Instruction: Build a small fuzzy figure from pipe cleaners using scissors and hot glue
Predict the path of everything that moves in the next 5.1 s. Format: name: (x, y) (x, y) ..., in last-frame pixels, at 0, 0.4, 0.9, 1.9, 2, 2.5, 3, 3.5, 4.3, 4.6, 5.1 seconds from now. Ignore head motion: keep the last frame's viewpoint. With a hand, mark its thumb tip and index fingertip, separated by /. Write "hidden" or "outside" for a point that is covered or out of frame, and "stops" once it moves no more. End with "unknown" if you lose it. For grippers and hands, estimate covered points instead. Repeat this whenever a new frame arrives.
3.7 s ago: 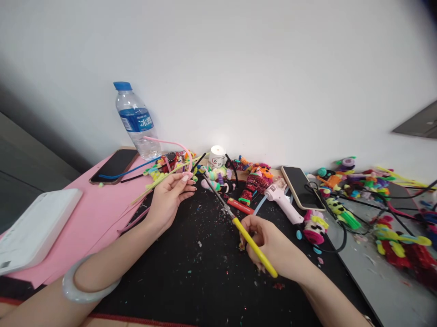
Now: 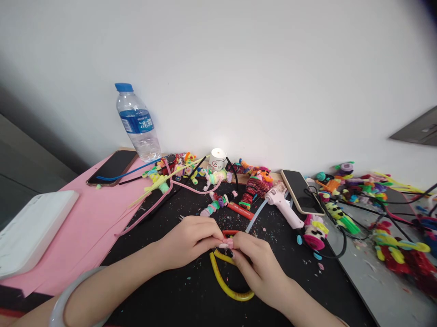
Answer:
pale pink hot glue gun: (280, 203) (280, 203) (280, 203) (280, 203) (280, 203) (279, 197) (278, 198) (314, 200) (264, 225) stops
small pink pipe cleaner coil: (228, 243) (239, 243) (238, 239) (230, 241) (229, 242) (220, 224) (216, 212) (210, 208) (216, 219) (216, 219) (214, 215)
blue pipe cleaner: (128, 173) (128, 173) (153, 163) (245, 221) (246, 222) (236, 209) (224, 202) (216, 201) stops
left hand: (224, 241)/(226, 247) (200, 198)/(194, 212) (159, 171)/(158, 171) (224, 243)/(227, 247) (224, 240)/(225, 246) (222, 220)/(221, 230) (217, 209)/(219, 218) (211, 203)/(209, 215) (215, 211)/(215, 227) (215, 210)/(215, 226) (213, 207)/(214, 222)
right hand: (233, 250)/(228, 257) (242, 255)/(250, 266) (242, 250)/(249, 262) (234, 249)/(229, 257) (234, 249)/(229, 256) (279, 208)/(287, 193) (282, 211)/(288, 200) (296, 201)/(289, 200) (257, 232)/(250, 229) (255, 232)/(250, 229) (255, 234)/(253, 238)

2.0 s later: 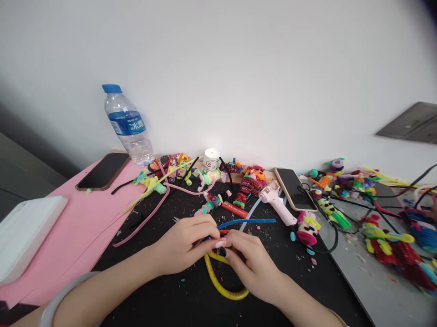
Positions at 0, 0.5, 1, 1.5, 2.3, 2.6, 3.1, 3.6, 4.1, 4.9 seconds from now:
pale pink hot glue gun: (274, 199) (271, 195) (272, 196) (304, 197) (256, 223) stops
small pink pipe cleaner coil: (222, 242) (212, 224) (208, 212) (202, 208) (208, 219) (208, 219) (206, 215) (207, 215) (209, 220) (206, 215)
blue pipe cleaner: (237, 221) (226, 208) (214, 202) (206, 201) (207, 200) (206, 200) (204, 198) (203, 198) (207, 200) (202, 198)
left hand: (217, 240)/(218, 246) (214, 220)/(213, 230) (209, 209)/(211, 218) (203, 203)/(202, 216) (206, 211)/(207, 227) (207, 210)/(208, 227) (205, 207)/(206, 222) (206, 207)/(207, 222) (208, 211)/(206, 228) (204, 207)/(205, 222)
right hand: (227, 249)/(221, 255) (272, 205)/(280, 191) (275, 209)/(281, 197) (286, 198)/(280, 198) (249, 230)/(244, 227) (247, 230)/(243, 227) (247, 233)/(246, 236) (246, 236)/(246, 238) (248, 229)/(244, 229) (249, 234)/(245, 235)

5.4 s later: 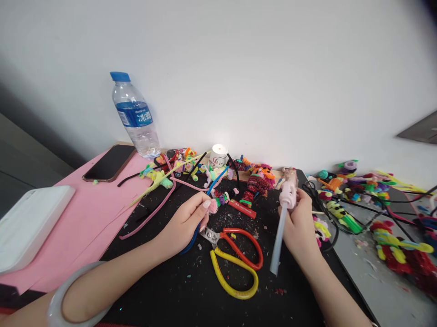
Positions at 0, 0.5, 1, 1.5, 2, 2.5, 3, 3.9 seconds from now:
pale pink hot glue gun: (289, 193) (279, 197) (283, 202) stops
small pink pipe cleaner coil: (212, 206) (220, 222) (231, 254) (227, 227) (228, 225) (228, 231) stops
blue pipe cleaner: (210, 192) (222, 202) (256, 243) (265, 269) stops
left hand: (210, 202)/(213, 214) (220, 216)/(220, 232) (234, 241)/(233, 263) (227, 222)/(231, 231) (224, 224)/(224, 224) (226, 230)/(225, 232) (225, 229)/(225, 228) (223, 232)/(228, 229)
right hand: (280, 203)/(291, 185) (282, 204)/(286, 188) (269, 211)/(267, 223) (251, 228)/(251, 248) (247, 225)/(245, 241) (247, 229)/(246, 240) (245, 229)/(246, 241) (243, 231)/(245, 245)

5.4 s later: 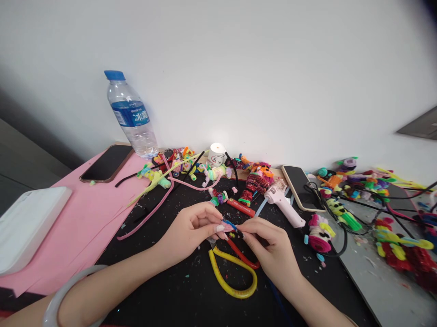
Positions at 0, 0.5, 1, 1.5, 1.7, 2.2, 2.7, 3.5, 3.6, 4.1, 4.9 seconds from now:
small pink pipe cleaner coil: (227, 228) (227, 229) (227, 231) (230, 233) (230, 234) (231, 236) (231, 238) (229, 239) (229, 237) (229, 242) (229, 236)
blue pipe cleaner: (269, 280) (245, 268) (235, 270) (226, 273) (225, 273) (218, 275) (207, 278) (206, 276) (206, 276) (203, 275) (211, 275)
left hand: (225, 226)/(221, 223) (226, 227)/(222, 227) (227, 228)/(222, 229) (228, 232)/(224, 233) (230, 233)/(224, 234) (230, 236)/(222, 237) (230, 238)/(221, 239) (225, 235)/(222, 245) (222, 232)/(222, 243) (219, 238)/(228, 251) (218, 234)/(225, 236)
right hand: (243, 231)/(235, 234) (240, 234)/(233, 237) (236, 234)/(239, 234) (234, 237)/(240, 237) (233, 237)/(241, 238) (232, 238)/(240, 238) (231, 241)/(240, 240) (232, 241)/(240, 240) (234, 238)/(239, 237) stops

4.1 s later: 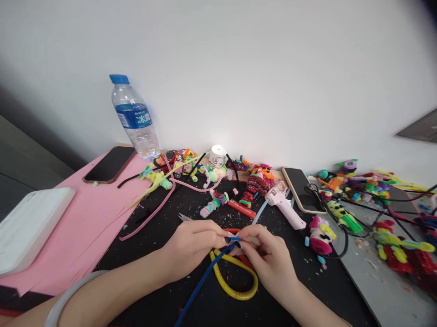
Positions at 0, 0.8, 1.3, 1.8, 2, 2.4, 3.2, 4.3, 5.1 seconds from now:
pale pink hot glue gun: (282, 203) (282, 203) (282, 203) (282, 203) (282, 203) (282, 203) (282, 203) (277, 216) (267, 220)
small pink pipe cleaner coil: (231, 243) (231, 237) (227, 225) (230, 234) (230, 234) (228, 237) (221, 220) (219, 214) (222, 219)
blue pipe cleaner: (205, 276) (212, 276) (232, 268) (275, 263) (279, 264) (283, 267) (263, 188) (252, 161) (267, 170)
left hand: (220, 239)/(229, 252) (220, 235)/(226, 237) (226, 221)/(224, 215) (233, 233)/(225, 228) (232, 233)/(228, 223) (231, 232)/(227, 227) (223, 217)/(221, 213) (219, 212)/(215, 207) (223, 218)/(219, 212)
right hand: (239, 241)/(239, 241) (238, 241)/(240, 234) (241, 239)/(242, 222) (246, 235)/(240, 232) (247, 234)/(241, 234) (246, 234)/(240, 235) (261, 217)/(256, 205) (267, 225)/(260, 207) (260, 228)/(252, 211)

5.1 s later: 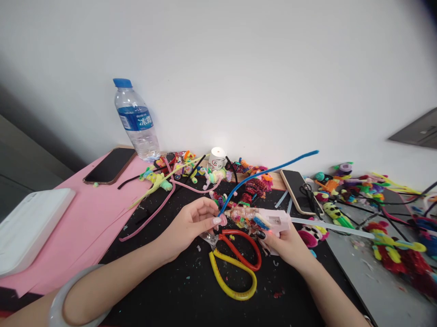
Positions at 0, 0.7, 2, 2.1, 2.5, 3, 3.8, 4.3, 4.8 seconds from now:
pale pink hot glue gun: (265, 221) (266, 221) (280, 200) (279, 199) (275, 197) (272, 201) (276, 206) stops
small pink pipe cleaner coil: (222, 220) (219, 215) (213, 206) (213, 206) (215, 209) (219, 218) (228, 239) (224, 228) (225, 226)
blue pipe cleaner: (265, 172) (252, 164) (231, 154) (231, 154) (236, 155) (253, 164) (318, 262) (282, 267) (274, 267)
left hand: (223, 218)/(218, 213) (219, 213)/(216, 208) (212, 204)/(208, 200) (212, 204)/(208, 200) (215, 208)/(211, 204) (220, 216)/(215, 211) (231, 236)/(226, 232) (227, 225)/(223, 221) (226, 224)/(222, 220)
right hand: (258, 229)/(251, 212) (259, 229)/(250, 213) (269, 212)/(266, 205) unknown

